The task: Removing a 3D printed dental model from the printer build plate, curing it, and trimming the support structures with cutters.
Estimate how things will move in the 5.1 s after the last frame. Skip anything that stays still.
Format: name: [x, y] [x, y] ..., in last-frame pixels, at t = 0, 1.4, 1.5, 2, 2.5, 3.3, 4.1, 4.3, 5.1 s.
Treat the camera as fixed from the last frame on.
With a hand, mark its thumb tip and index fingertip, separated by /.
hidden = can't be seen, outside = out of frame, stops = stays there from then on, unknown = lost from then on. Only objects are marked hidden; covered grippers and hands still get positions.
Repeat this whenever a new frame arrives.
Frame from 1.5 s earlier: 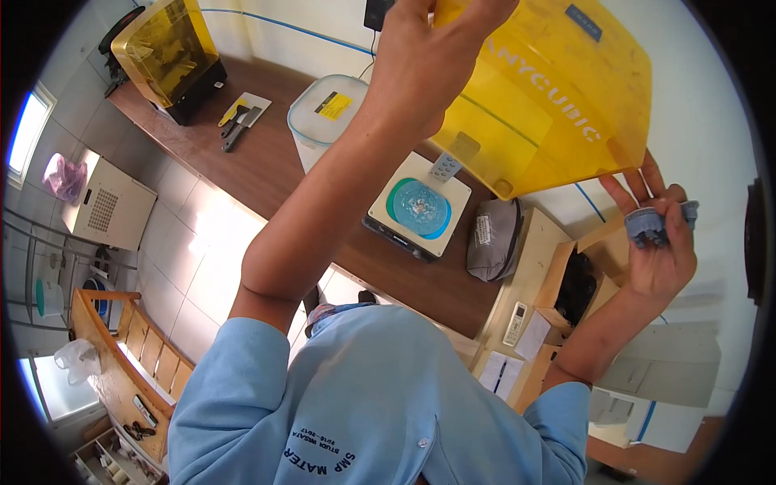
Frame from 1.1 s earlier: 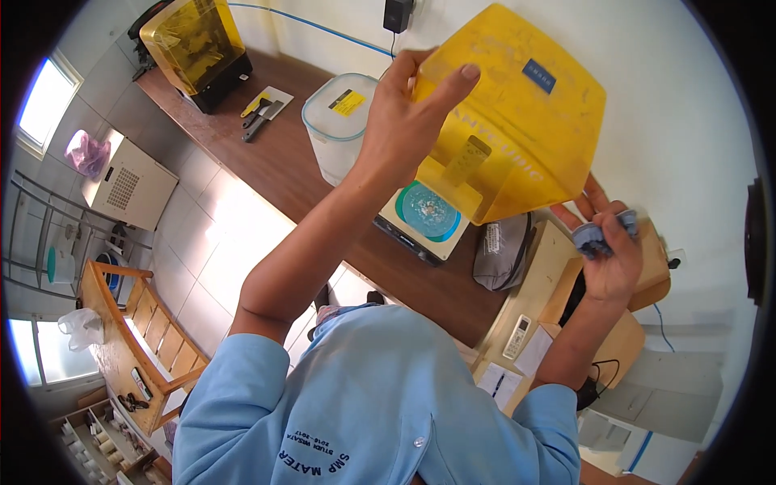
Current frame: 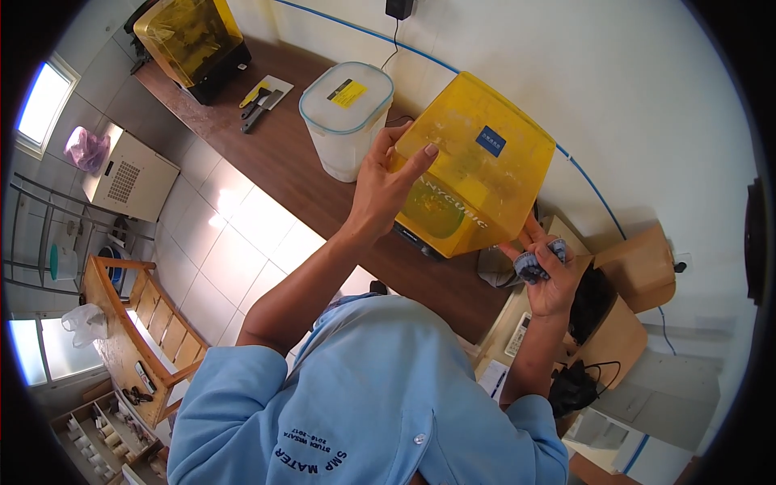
gray 3D printed dental model: [538, 261] [462, 307] [431, 268] [402, 209] [416, 211] [421, 191] [334, 254] [302, 289] [259, 475]
left hand: [433, 149]/[421, 132] [439, 330]/[456, 289] [424, 290]/[422, 249] [409, 241]/[378, 200] [419, 243]/[400, 204] [426, 218]/[398, 180] [340, 275]/[328, 254] [306, 306]/[298, 288] outside/[251, 475]
right hand: [542, 248]/[535, 246] [561, 279]/[538, 238] [550, 200]/[526, 187] [457, 161]/[448, 166] [469, 167]/[459, 170] [479, 180]/[469, 186] [431, 306]/[435, 300] [371, 291]/[378, 296] [257, 468]/[252, 467]

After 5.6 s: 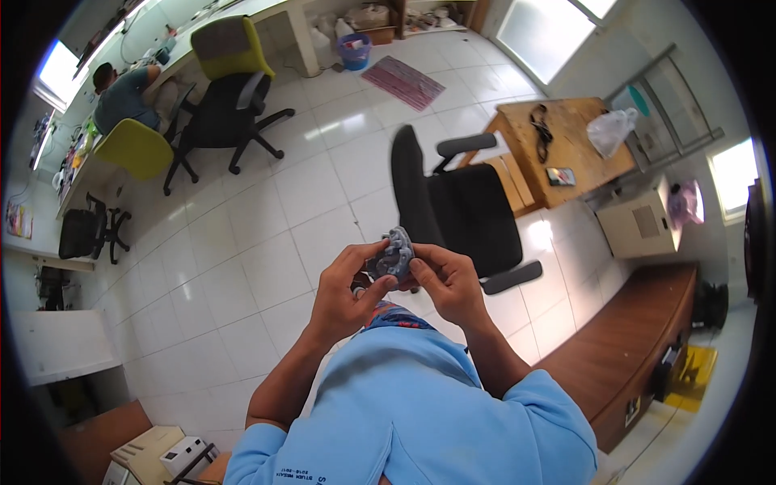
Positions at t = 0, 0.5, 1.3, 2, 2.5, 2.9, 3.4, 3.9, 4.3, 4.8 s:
gray 3D printed dental model: [393, 257] [299, 132] [366, 47] outside [340, 69] [320, 62] outside outside stops
green and black office chair with gray draped backrest: [228, 95] [228, 95] [227, 83] [224, 82] [239, 77] hidden hidden hidden hidden hidden
left hand: [391, 276]/[388, 244] [275, 151]/[276, 136] [264, 120]/[249, 131] [275, 89]/[279, 104] [244, 85]/[240, 96] [238, 62]/[235, 76] outside outside stops
right hand: [412, 265]/[399, 254] [305, 133]/[304, 128] [369, 44]/[371, 45] outside [337, 66]/[340, 72] [315, 60]/[317, 64] outside outside outside outside

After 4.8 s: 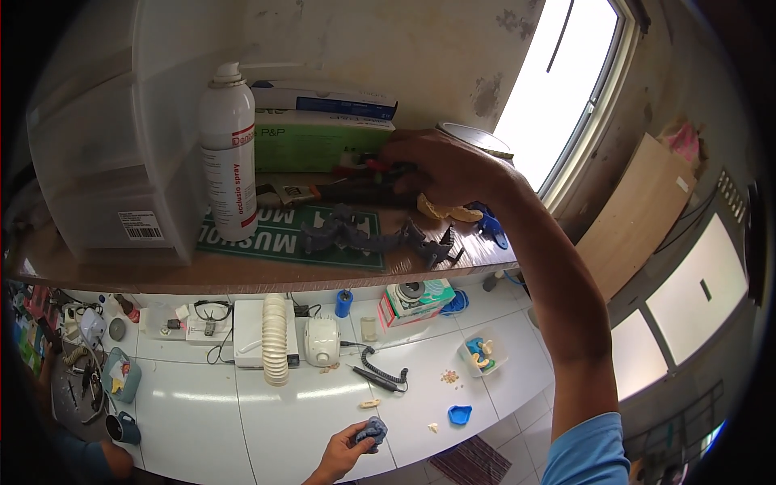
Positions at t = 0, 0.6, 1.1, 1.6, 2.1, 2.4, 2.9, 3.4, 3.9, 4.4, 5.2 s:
gray 3D printed dental model: [371, 433] [371, 432] [370, 430] [362, 434] [342, 387] [359, 380] [365, 388] [357, 400] stops
red-handled cutters: [378, 166] [395, 147] [402, 139] [544, 338] [421, 457] [369, 448] [372, 441] [371, 441] [389, 442] [354, 439] [359, 435]
green and black pliers: [373, 176] [386, 130] [405, 103] [568, 333] [429, 458] [367, 443] [377, 435] [382, 444] [383, 439] [344, 445] [405, 458]
right hand: [399, 186]/[380, 164] [405, 172]/[388, 145] [441, 133]/[415, 120] [561, 358]/[564, 349] [425, 473]/[423, 466] [371, 460]/[374, 455] [377, 447]/[377, 431] [380, 454]/[385, 429] [373, 452]/[389, 423] [340, 454]/[346, 432] [392, 471]/[427, 451]

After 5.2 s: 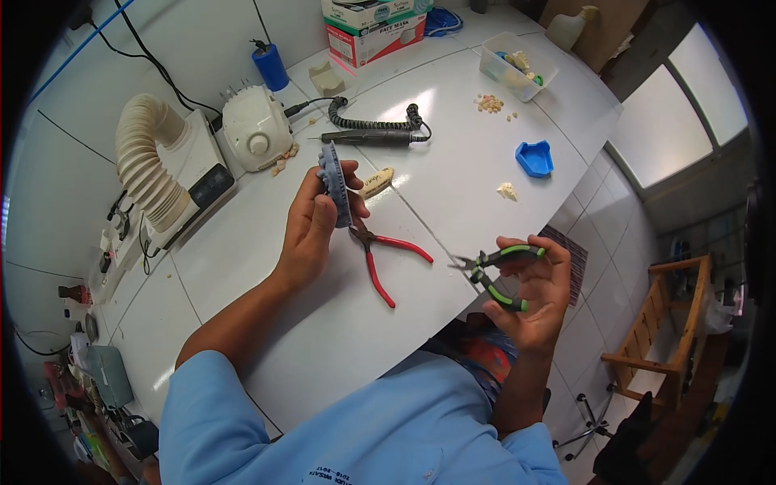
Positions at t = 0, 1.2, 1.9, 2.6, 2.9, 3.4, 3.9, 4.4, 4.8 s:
gray 3D printed dental model: [333, 186] [337, 172] [385, 217] [395, 228] [395, 233] [396, 234] [384, 220] [381, 228] [380, 228]
red-handled cutters: [383, 255] [374, 269] [449, 298] [431, 296] [431, 296] [429, 291] [467, 287] [485, 293] [513, 261]
green and black pliers: [491, 269] [423, 199] stops
left hand: [329, 194]/[354, 167] [330, 172]/[327, 134] [388, 242]/[381, 172] [394, 262]/[391, 179] [394, 267]/[393, 182] [396, 267]/[396, 184] [385, 238]/[385, 172] [373, 240]/[384, 188] [380, 265]/[388, 194]
right hand: [477, 309]/[524, 240] [378, 296]/[379, 251] [475, 297]/[438, 280] [440, 292]/[427, 307] [437, 293]/[427, 308] [435, 294]/[417, 299] [479, 288]/[455, 266] [496, 322]/[469, 275] [528, 290]/[530, 256]

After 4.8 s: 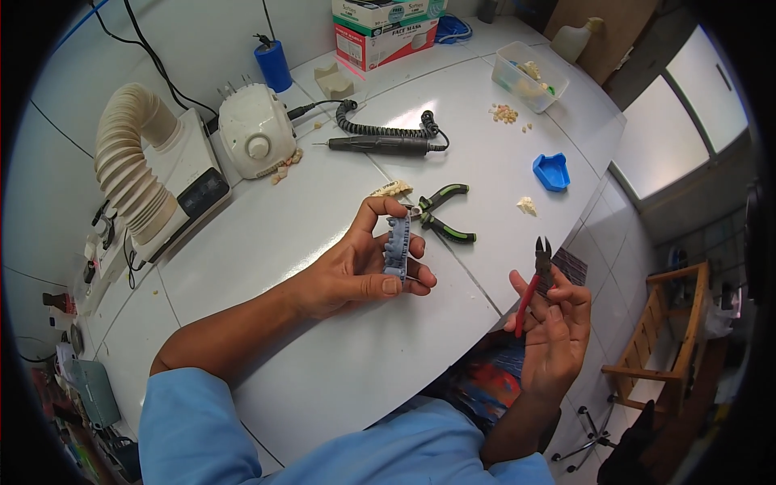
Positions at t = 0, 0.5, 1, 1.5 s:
gray 3D printed dental model: [398, 246] [428, 250] [446, 249] [439, 249]
red-handled cutters: [540, 281] [566, 288] [549, 259] [545, 251]
left hand: [400, 289]/[405, 208] [444, 295]/[437, 201] [458, 268]/[443, 209] [452, 257]/[439, 213]
right hand: [554, 311]/[555, 275] [592, 346]/[587, 250] [576, 285]/[574, 230] [558, 295]/[560, 221]

